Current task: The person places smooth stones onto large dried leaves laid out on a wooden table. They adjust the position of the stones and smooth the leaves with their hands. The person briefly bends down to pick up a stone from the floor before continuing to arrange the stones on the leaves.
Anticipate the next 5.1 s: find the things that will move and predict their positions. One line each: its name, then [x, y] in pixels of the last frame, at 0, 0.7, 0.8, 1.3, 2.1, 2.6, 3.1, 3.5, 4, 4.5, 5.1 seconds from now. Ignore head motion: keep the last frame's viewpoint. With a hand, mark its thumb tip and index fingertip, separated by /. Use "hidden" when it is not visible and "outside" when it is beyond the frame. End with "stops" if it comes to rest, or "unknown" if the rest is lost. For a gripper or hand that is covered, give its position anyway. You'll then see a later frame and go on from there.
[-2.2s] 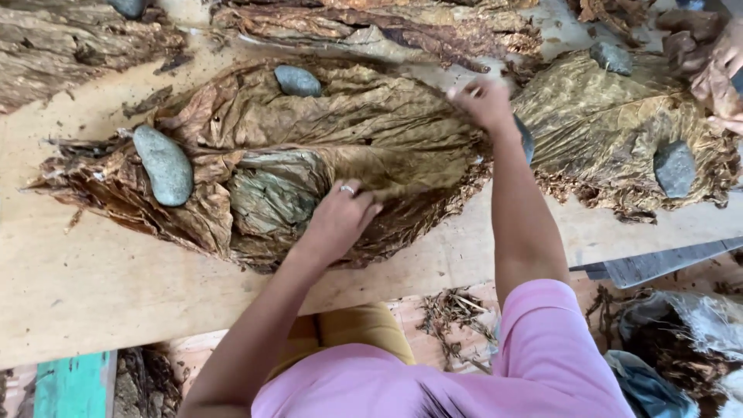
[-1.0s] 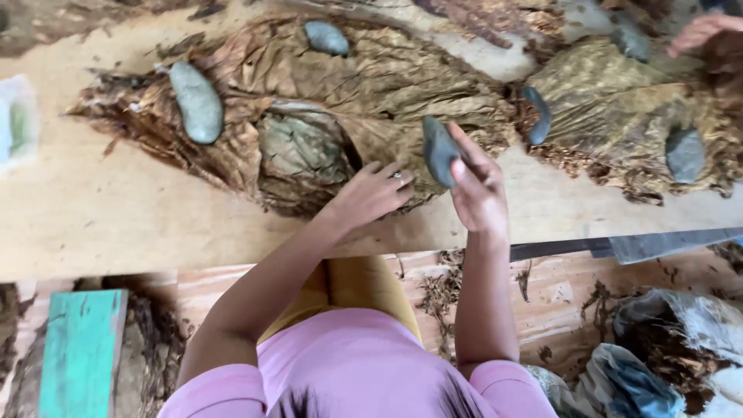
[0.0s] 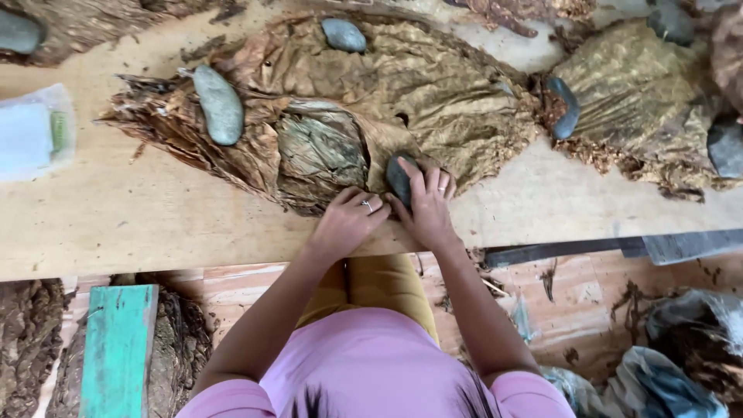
light blue-grey flat stone: [344, 35] [344, 35] [344, 35] [344, 35] outside [356, 88] [386, 24] [385, 30] [386, 35] stops
broad olive-brown dried leaf: [406, 107] [407, 103] [407, 103] [407, 103] [385, 115] [403, 98] [389, 108] [383, 106] [378, 110] [361, 94] [379, 114]
left hand: [384, 211]/[383, 211] [337, 207]/[295, 155] [338, 207]/[296, 158] [322, 197]/[299, 149] [327, 31]/[318, 20] [379, 31]/[378, 27] outside [330, 23]/[315, 23] [284, 14]/[269, 20] [235, 30]/[234, 33] [197, 40]/[197, 33]
right hand: [385, 197]/[402, 157] [272, 153]/[255, 103] [267, 174]/[261, 125] [296, 139]/[278, 92] [350, 12]/outside [357, 102]/[352, 65] [380, 40]/[388, 2] [378, 37]/[388, 13] [364, 28]/[357, 9] [260, 44]/[264, 16] [234, 59]/[230, 42]

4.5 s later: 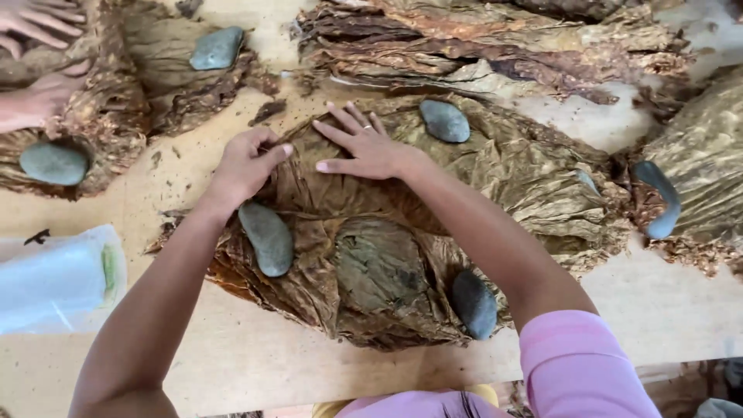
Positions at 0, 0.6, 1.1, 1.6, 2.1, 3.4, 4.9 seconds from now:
small speckled grey-green stone: [586, 180] [586, 180] [586, 180] hidden hidden hidden [614, 249]
broad olive-brown dried leaf: [424, 203] [437, 201] [480, 218] [470, 220] [504, 231] [568, 260] [540, 277]
left hand: [285, 149]/[284, 148] [243, 150]/[243, 142] [397, 221]/[413, 201] [592, 258]/[589, 188] [580, 256]/[584, 193] [607, 260]/[591, 177] [579, 256]/[601, 197]
right hand: [315, 173]/[314, 128] [290, 198]/[281, 166] [497, 122]/[505, 98] [569, 185]/[579, 179] [589, 198]/[594, 189] [693, 211]/[703, 215] [596, 257]/[634, 233]

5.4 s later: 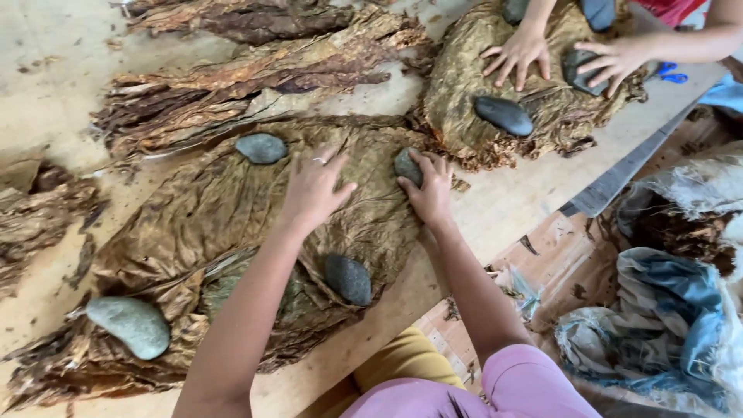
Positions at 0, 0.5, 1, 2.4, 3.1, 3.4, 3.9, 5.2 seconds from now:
small speckled grey-green stone: [409, 166] [379, 170] [402, 153] stops
broad olive-brown dried leaf: [273, 215] [273, 215] [273, 215] [318, 224] [315, 223] [295, 235] stops
left hand: [356, 190]/[349, 160] [367, 194]/[326, 143] [375, 206]/[354, 158] [426, 215]/[427, 211] [456, 244]/[445, 215] [454, 252]/[442, 220] [411, 316]/[411, 287] [315, 333]/[314, 335]
right hand: [400, 183]/[412, 155] [375, 190]/[377, 158] [394, 166]/[402, 141] [436, 211]/[436, 189] [455, 193]/[452, 183] [434, 202]/[439, 171] [436, 205]/[439, 171] [330, 313]/[344, 261]

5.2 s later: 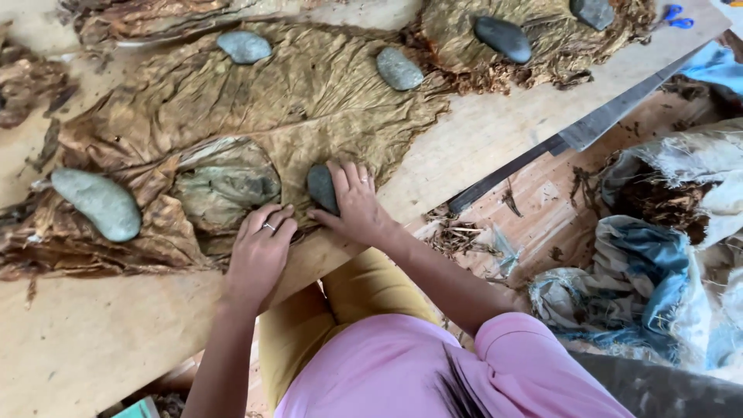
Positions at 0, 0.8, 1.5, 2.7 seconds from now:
light blue-grey flat stone: [244, 46] [244, 46] [244, 46] [284, 45]
left hand: [293, 228]/[292, 230] [294, 109]/[273, 79] [294, 115]/[275, 77] [291, 117]/[265, 63]
right hand: [310, 215]/[328, 163] [373, 179]/[398, 131] [247, 49]/[254, 36] [291, 64]/[281, 31]

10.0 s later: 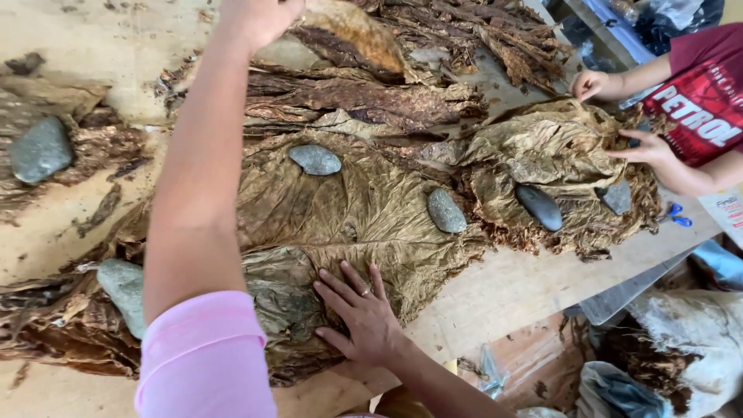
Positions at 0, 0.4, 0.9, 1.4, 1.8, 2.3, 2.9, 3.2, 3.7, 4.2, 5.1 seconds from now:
long folded orange-tan dried leaf: [354, 29] [296, 88] [306, 251] [296, 202] [340, 239] stops
left hand: [278, 14]/[281, 30] [241, 46]/[229, 69] [240, 321]/[232, 308] [172, 303]/[172, 299] [303, 280]/[303, 244] [334, 278]/[323, 229] [340, 280]/[318, 227] [337, 277]/[313, 224] [327, 269]/[302, 221] [322, 273]/[307, 220] [350, 251]/[344, 208]
right hand: [318, 328]/[315, 282] [361, 313]/[339, 267] [365, 248]/[300, 250] [393, 180]/[401, 193] [413, 273]/[422, 246] [377, 299]/[400, 253] [381, 298]/[404, 255] [379, 296]/[405, 253] [375, 294]/[402, 250] [385, 295]/[404, 250] [372, 290]/[394, 245]

